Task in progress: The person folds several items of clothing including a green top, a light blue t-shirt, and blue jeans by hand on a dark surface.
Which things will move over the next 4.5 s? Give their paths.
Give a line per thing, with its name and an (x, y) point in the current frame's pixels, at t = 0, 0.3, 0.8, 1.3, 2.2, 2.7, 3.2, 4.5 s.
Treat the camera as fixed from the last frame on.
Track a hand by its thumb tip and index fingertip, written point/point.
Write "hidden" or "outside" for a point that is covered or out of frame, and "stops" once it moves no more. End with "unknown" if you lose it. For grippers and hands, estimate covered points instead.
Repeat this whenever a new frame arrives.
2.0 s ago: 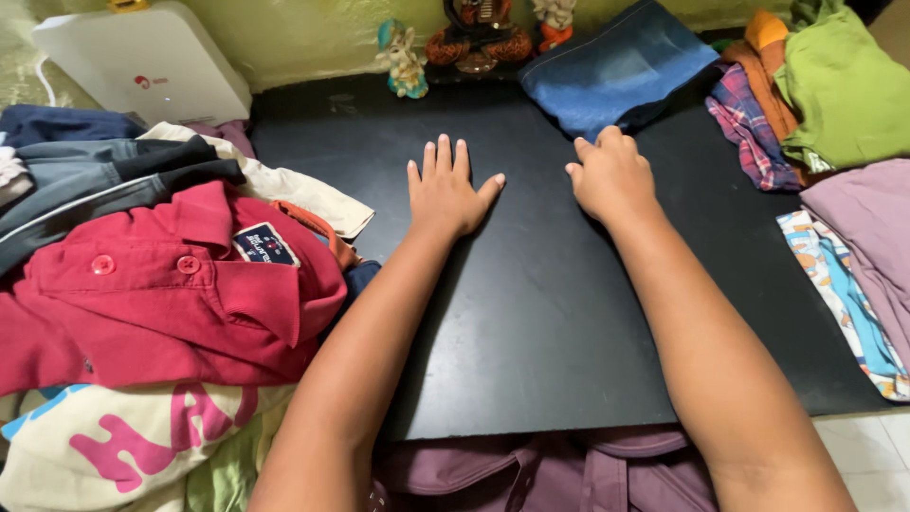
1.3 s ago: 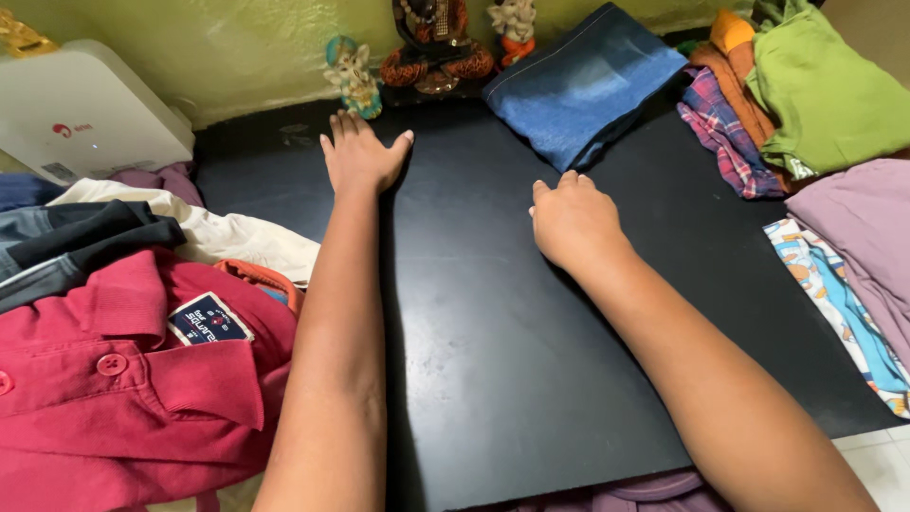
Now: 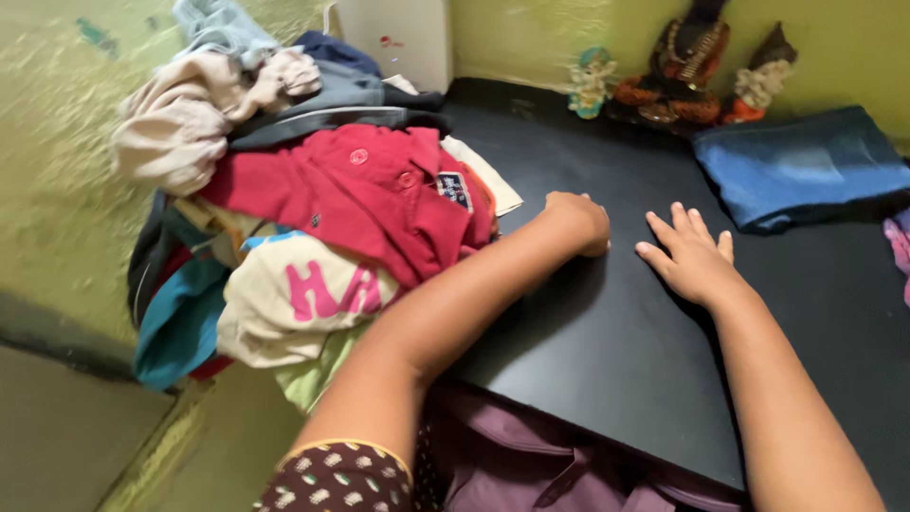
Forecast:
light blue printed t-shirt: (225, 28) (225, 28) (236, 40) (473, 31) (706, 186) (611, 215) (664, 220) (730, 216)
left hand: (612, 240)/(596, 210) (465, 148)/(446, 83) (204, 47)/(207, 28) outside (576, 100)/(575, 99) (547, 130)/(535, 136) unknown

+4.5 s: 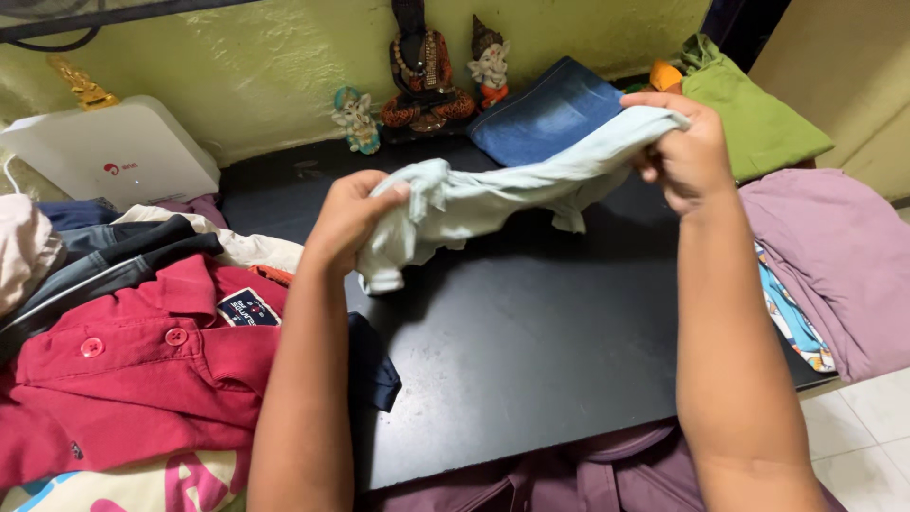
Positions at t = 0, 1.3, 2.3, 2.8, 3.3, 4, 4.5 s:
light blue printed t-shirt: (505, 192) (498, 224) (487, 239) (499, 253) (507, 269) (517, 280) (517, 281)
left hand: (402, 197)/(402, 198) (425, 239)/(407, 255) (433, 222)/(398, 198) (441, 256)/(422, 248) (477, 249)/(459, 209) (482, 254)/(447, 206) (415, 212)/(391, 183)
right hand: (652, 135)/(632, 116) (655, 230)/(641, 217) (576, 204)/(594, 170) (618, 224)/(637, 217) (499, 249)/(505, 205) (605, 188)/(608, 187) (606, 181)/(624, 186)

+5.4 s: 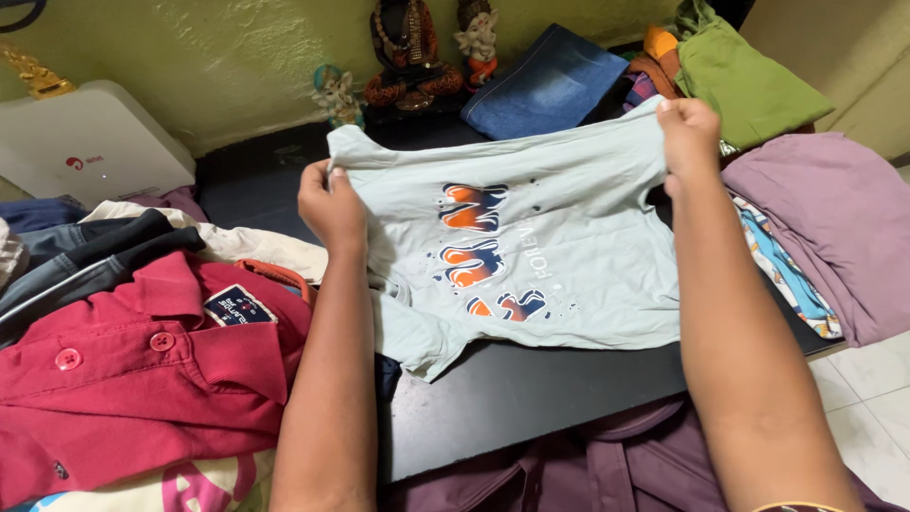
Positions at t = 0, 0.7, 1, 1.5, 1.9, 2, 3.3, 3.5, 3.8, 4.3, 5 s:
light blue printed t-shirt: (509, 239) (517, 252) (517, 252) (517, 252) (517, 252) (517, 252) (517, 252) (517, 252) (547, 284) (546, 297) (542, 332)
left hand: (337, 171)/(338, 165) (453, 215)/(446, 184) (459, 222)/(438, 186) (442, 216)/(426, 186) (432, 212)/(416, 185) (433, 212)/(416, 185) (434, 233)/(425, 210) (449, 360)/(449, 297) (441, 452)/(450, 441) outside/(464, 452) (429, 490)/(441, 450)
right hand: (664, 105)/(665, 106) (461, 232)/(448, 196) (544, 206)/(561, 167) (486, 252)/(490, 210) (608, 228)/(626, 187) (626, 223)/(646, 185) (647, 287)/(660, 242) (642, 295)/(644, 251) (587, 399)/(563, 333) (623, 423)/(585, 359) (686, 416)/(677, 390)

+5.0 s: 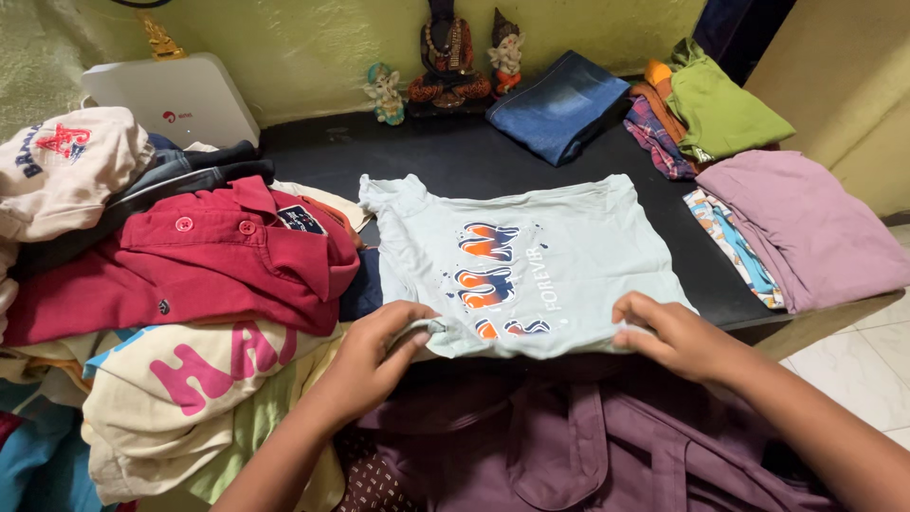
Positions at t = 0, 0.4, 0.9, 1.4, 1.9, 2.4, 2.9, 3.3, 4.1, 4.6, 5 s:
light blue printed t-shirt: (519, 267) (526, 258) (514, 232) (524, 234) (546, 228) (534, 213) (536, 210) (541, 206) (557, 202) (551, 211) (553, 210)
left hand: (419, 347)/(431, 318) (389, 267)/(398, 236) (388, 178)/(379, 180) (404, 181)/(394, 182) (428, 157)/(405, 136) (429, 185)/(410, 185) (404, 159)/(404, 143) (410, 154)/(394, 149) (396, 189)/(398, 176) (414, 190)/(411, 189) (403, 189)/(404, 180)
right hand: (623, 339)/(619, 322) (697, 272)/(679, 256) (621, 188)/(613, 180) (629, 180)/(626, 172) (607, 162)/(601, 154) (460, 205)/(447, 194) (436, 187)/(426, 166) (448, 187)/(436, 169) (455, 198)/(445, 175) (451, 202)/(445, 184) (459, 185)/(448, 174)

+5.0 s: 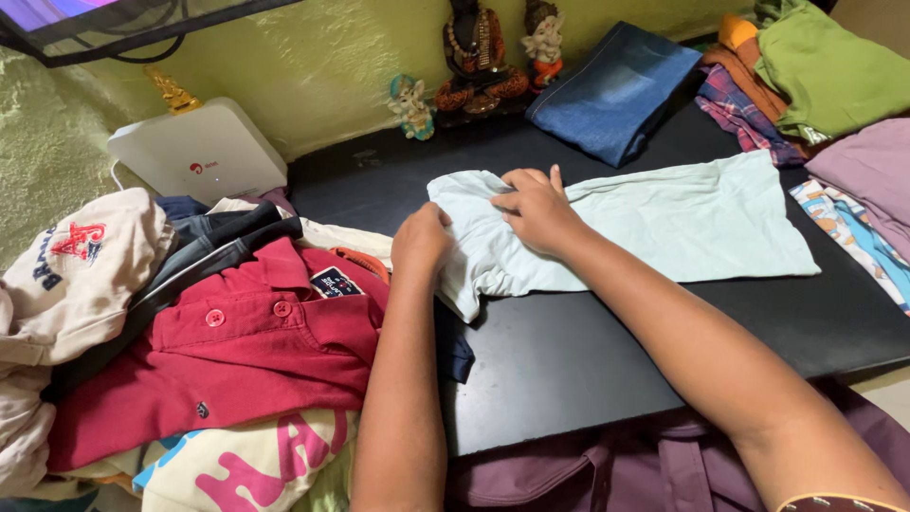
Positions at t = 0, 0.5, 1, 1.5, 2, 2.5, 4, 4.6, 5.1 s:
light blue printed t-shirt: (619, 228) (617, 231) (619, 235) (608, 236) (593, 221) (534, 218) (605, 228) (582, 234) (582, 234)
left hand: (441, 231)/(440, 218) (425, 191)/(415, 183) (464, 190)/(467, 182) (451, 173)/(454, 167) (410, 149)/(409, 157) (414, 151)/(405, 148) (434, 185)/(438, 183) (479, 183)/(468, 177) (488, 196)/(451, 174)
right hand: (504, 218)/(489, 206) (495, 245)/(483, 242) (495, 246)/(482, 244) (490, 245)/(479, 243) (489, 215)/(470, 189) (491, 203)/(473, 166) (488, 229)/(476, 202) (482, 239)/(480, 211) (640, 214)/(667, 174)

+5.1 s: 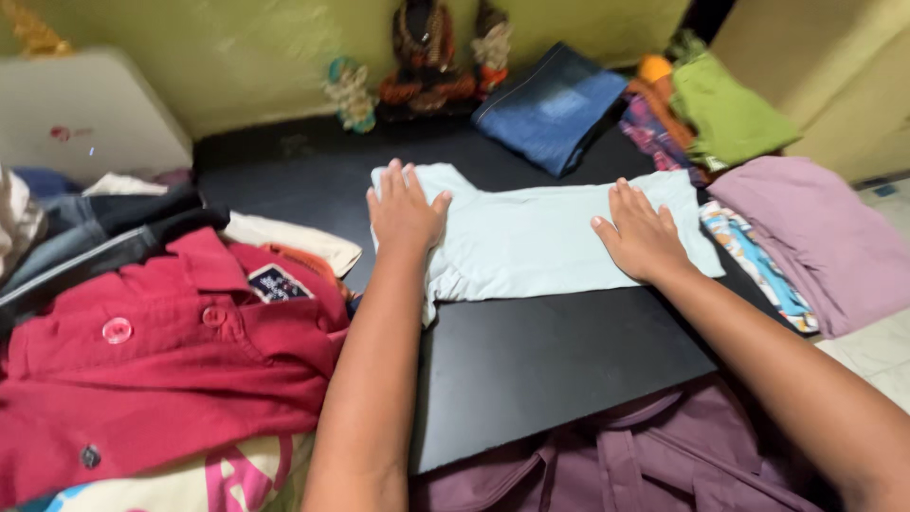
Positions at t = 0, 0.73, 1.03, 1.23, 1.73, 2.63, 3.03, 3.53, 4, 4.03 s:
light blue printed t-shirt: (537, 239) (537, 239) (537, 239) (537, 239) (529, 220) (541, 233) (550, 226) (540, 229) stops
left hand: (446, 193)/(405, 166) (486, 216)/(450, 176) (476, 217)/(442, 177) (430, 200)/(380, 169) (415, 167)/(412, 161) (445, 194)/(428, 202) (447, 203)/(445, 187) (443, 184)/(452, 164) (462, 202)/(446, 171) (462, 203)/(446, 171)
right hand: (597, 222)/(617, 186) (560, 228)/(580, 186) (625, 220)/(647, 189) (624, 219)/(629, 188) (631, 190)/(615, 176) (572, 241)/(562, 217) (533, 246)/(528, 214) (485, 251)/(480, 223) (515, 238)/(518, 199) (530, 234)/(536, 195)

